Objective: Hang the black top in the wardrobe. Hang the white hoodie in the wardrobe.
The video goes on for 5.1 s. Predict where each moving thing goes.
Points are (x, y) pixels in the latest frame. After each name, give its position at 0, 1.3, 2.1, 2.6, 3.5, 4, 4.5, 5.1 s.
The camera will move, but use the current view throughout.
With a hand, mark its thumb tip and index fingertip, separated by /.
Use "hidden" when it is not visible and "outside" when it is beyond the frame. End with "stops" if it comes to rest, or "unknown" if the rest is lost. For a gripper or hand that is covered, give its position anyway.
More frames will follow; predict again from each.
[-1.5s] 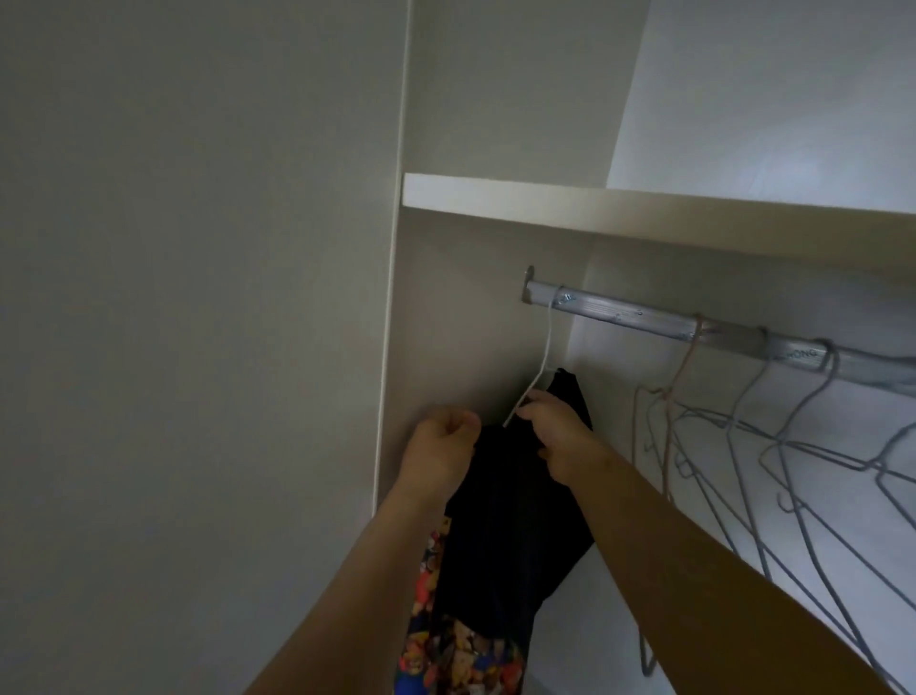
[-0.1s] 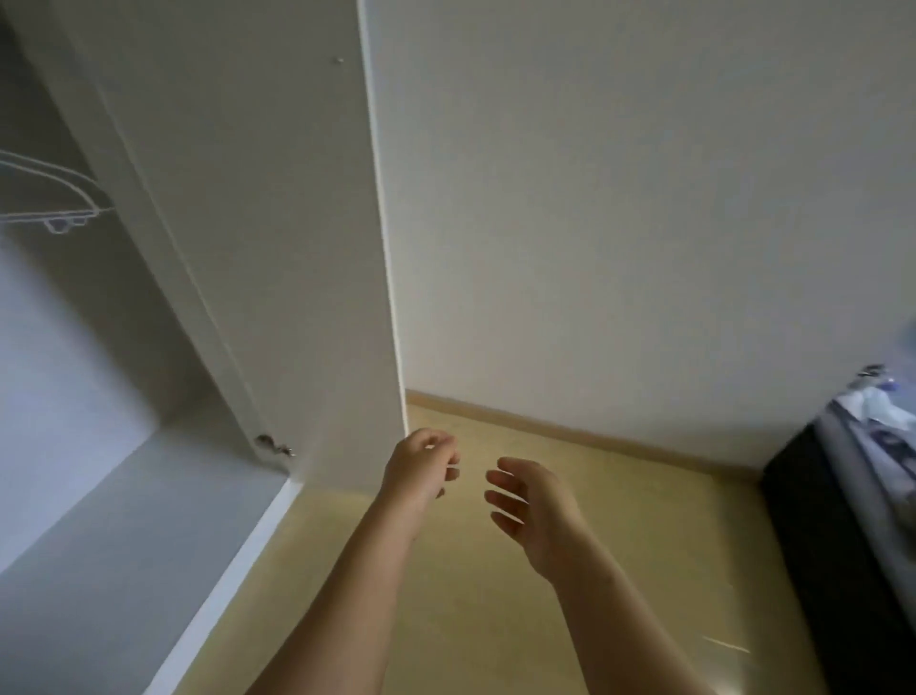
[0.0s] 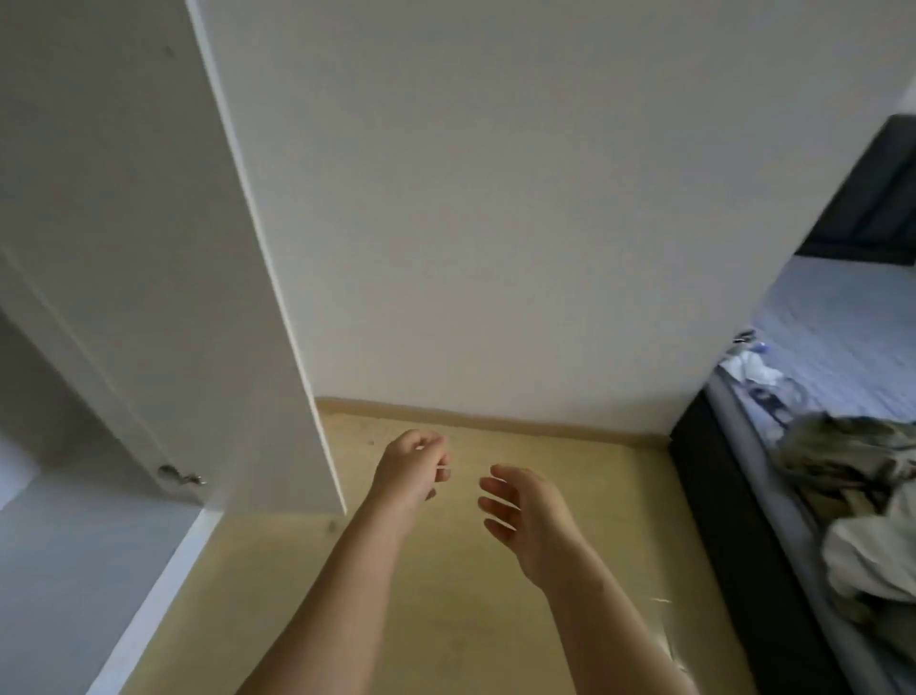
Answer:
white hoodie with black lettering: (873, 552) (873, 552) (873, 552) (820, 594) (835, 601) (882, 619) (910, 592) (908, 595)
left hand: (442, 439)/(449, 447) outside outside outside outside outside outside outside
right hand: (494, 474)/(488, 472) outside outside outside outside outside outside outside

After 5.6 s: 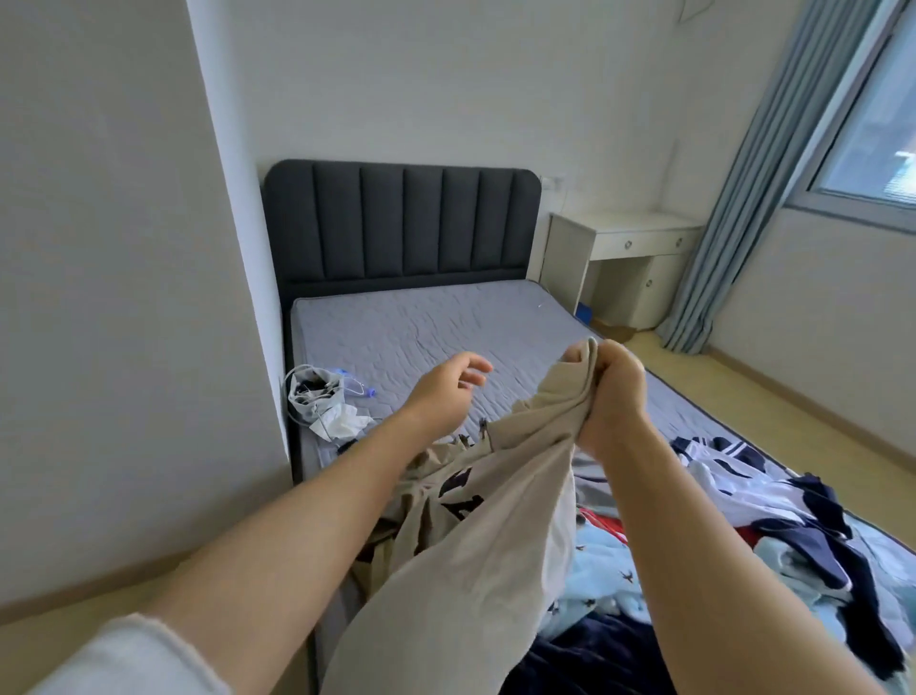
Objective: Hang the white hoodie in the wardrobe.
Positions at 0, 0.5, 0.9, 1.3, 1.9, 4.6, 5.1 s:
white hoodie with black lettering: (479, 545) (525, 478) (471, 471) (434, 601) (405, 629) hidden hidden
left hand: (455, 387)/(488, 369) (500, 344)/(500, 352) (440, 232)/(456, 236) (398, 437)/(386, 438) (305, 504)/(314, 501) unknown
right hand: (573, 360)/(575, 366) (603, 274)/(620, 278) (522, 294)/(520, 296) (456, 423)/(465, 424) (407, 449)/(405, 459) unknown

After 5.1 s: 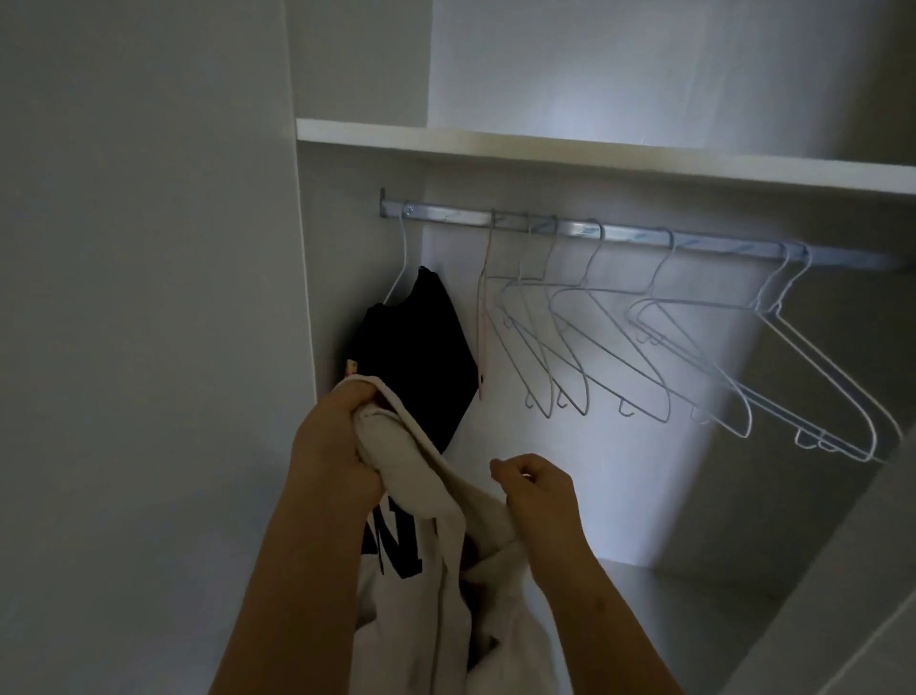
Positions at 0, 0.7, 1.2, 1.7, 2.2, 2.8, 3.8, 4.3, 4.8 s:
white hoodie with black lettering: (437, 559) (432, 413) (450, 395) (435, 451) (426, 550) (509, 635) (437, 552) (438, 583) (501, 595)
pink hanger: (482, 315) (479, 311) (485, 284) (481, 320) (464, 407) (557, 464) (678, 543) (652, 547) (655, 544)
right hand: (493, 458)/(490, 472) (454, 344)/(469, 329) (474, 304)/(475, 313) (480, 349)/(502, 368) (516, 483)/(556, 507) (566, 449)/(559, 459) (737, 506)/(758, 586) (685, 503)/(707, 572) (645, 505)/(636, 545)

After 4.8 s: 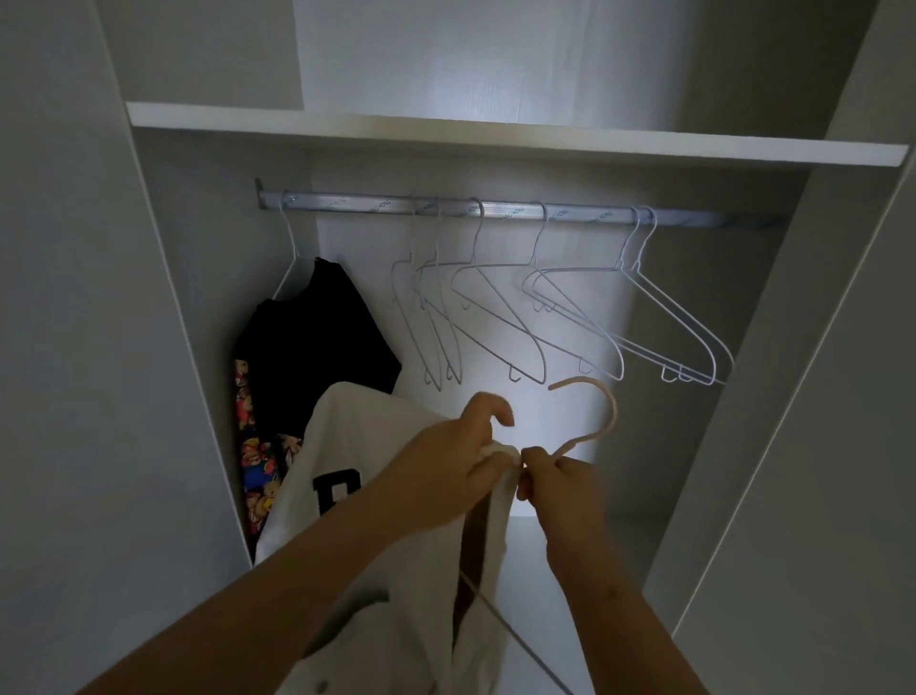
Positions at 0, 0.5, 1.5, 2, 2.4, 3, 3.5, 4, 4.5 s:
white hoodie with black lettering: (394, 552) (414, 555) (387, 472) (367, 471) (340, 477) (381, 499) (401, 500) (428, 492) (454, 494)
pink hanger: (537, 480) (551, 431) (526, 291) (524, 292) (472, 288) (436, 362) (435, 346) (432, 304) (494, 317)
left hand: (511, 435)/(512, 412) (505, 402)/(476, 412) (436, 258)/(416, 258) (429, 248)/(416, 249) (336, 233)/(318, 246) (363, 324)/(310, 330) (375, 353)/(347, 355) (384, 342)/(350, 354) (409, 351)/(393, 361)
right hand: (528, 449)/(519, 484) (531, 389)/(523, 437) (469, 428)/(469, 409) (451, 432)/(444, 421) (475, 431)/(465, 440) (551, 390)/(545, 407) (562, 374)/(556, 381) (503, 339)/(496, 333) (568, 318)/(560, 374)

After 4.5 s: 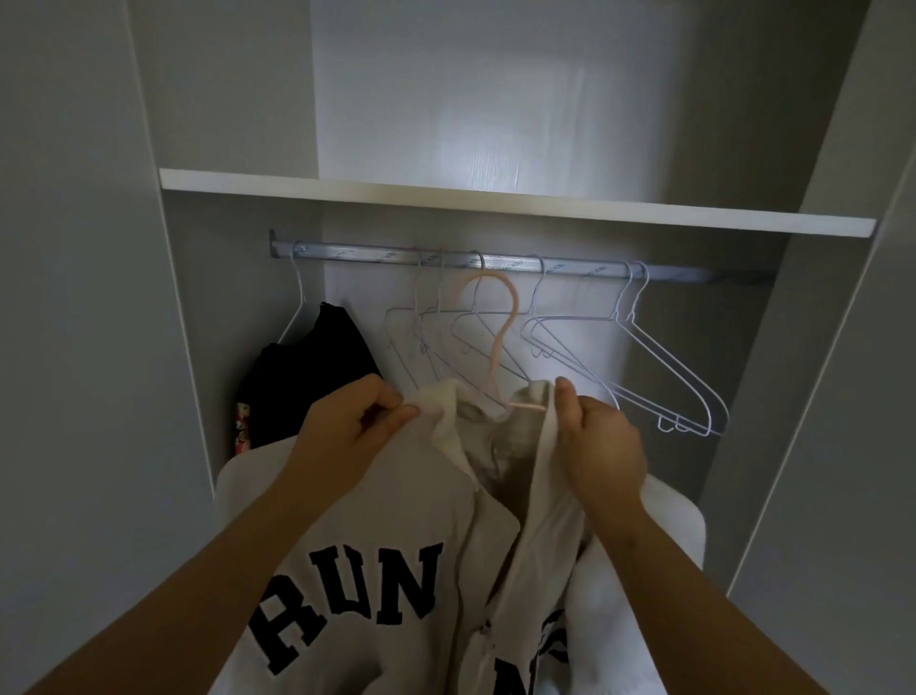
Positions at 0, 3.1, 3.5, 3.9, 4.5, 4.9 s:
black top with colorful print: (301, 380) (295, 386) (300, 385) (284, 379) (287, 379) (287, 433)
white hoodie with black lettering: (451, 552) (378, 435) (361, 462) (344, 466) (341, 495) (339, 506)
pink hanger: (494, 373) (364, 283) (355, 281) (336, 281) (345, 282) (345, 282)
white wire hanger: (301, 305) (294, 294) (292, 295) (280, 288) (286, 299) (304, 310)
left hand: (410, 404)/(394, 413) (296, 350)/(296, 333) (290, 371)/(308, 361) (262, 367)/(277, 352) (287, 409)/(277, 386) (368, 518)/(364, 503)
right hand: (565, 375)/(557, 430) (360, 320)/(363, 317) (336, 364)/(353, 337) (314, 370)/(328, 340) (326, 393)/(345, 383) (407, 508)/(422, 496)

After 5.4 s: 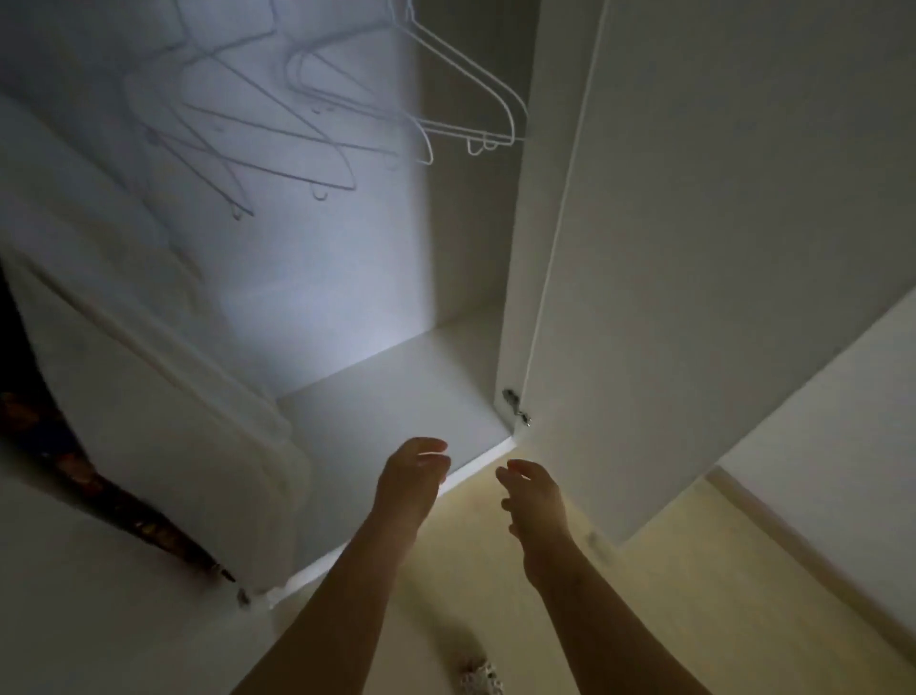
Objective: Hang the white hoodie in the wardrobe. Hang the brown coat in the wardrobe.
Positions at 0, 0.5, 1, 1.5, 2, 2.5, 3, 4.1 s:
left hand: (444, 461)/(450, 444) outside unknown
right hand: (496, 468)/(500, 462) outside unknown

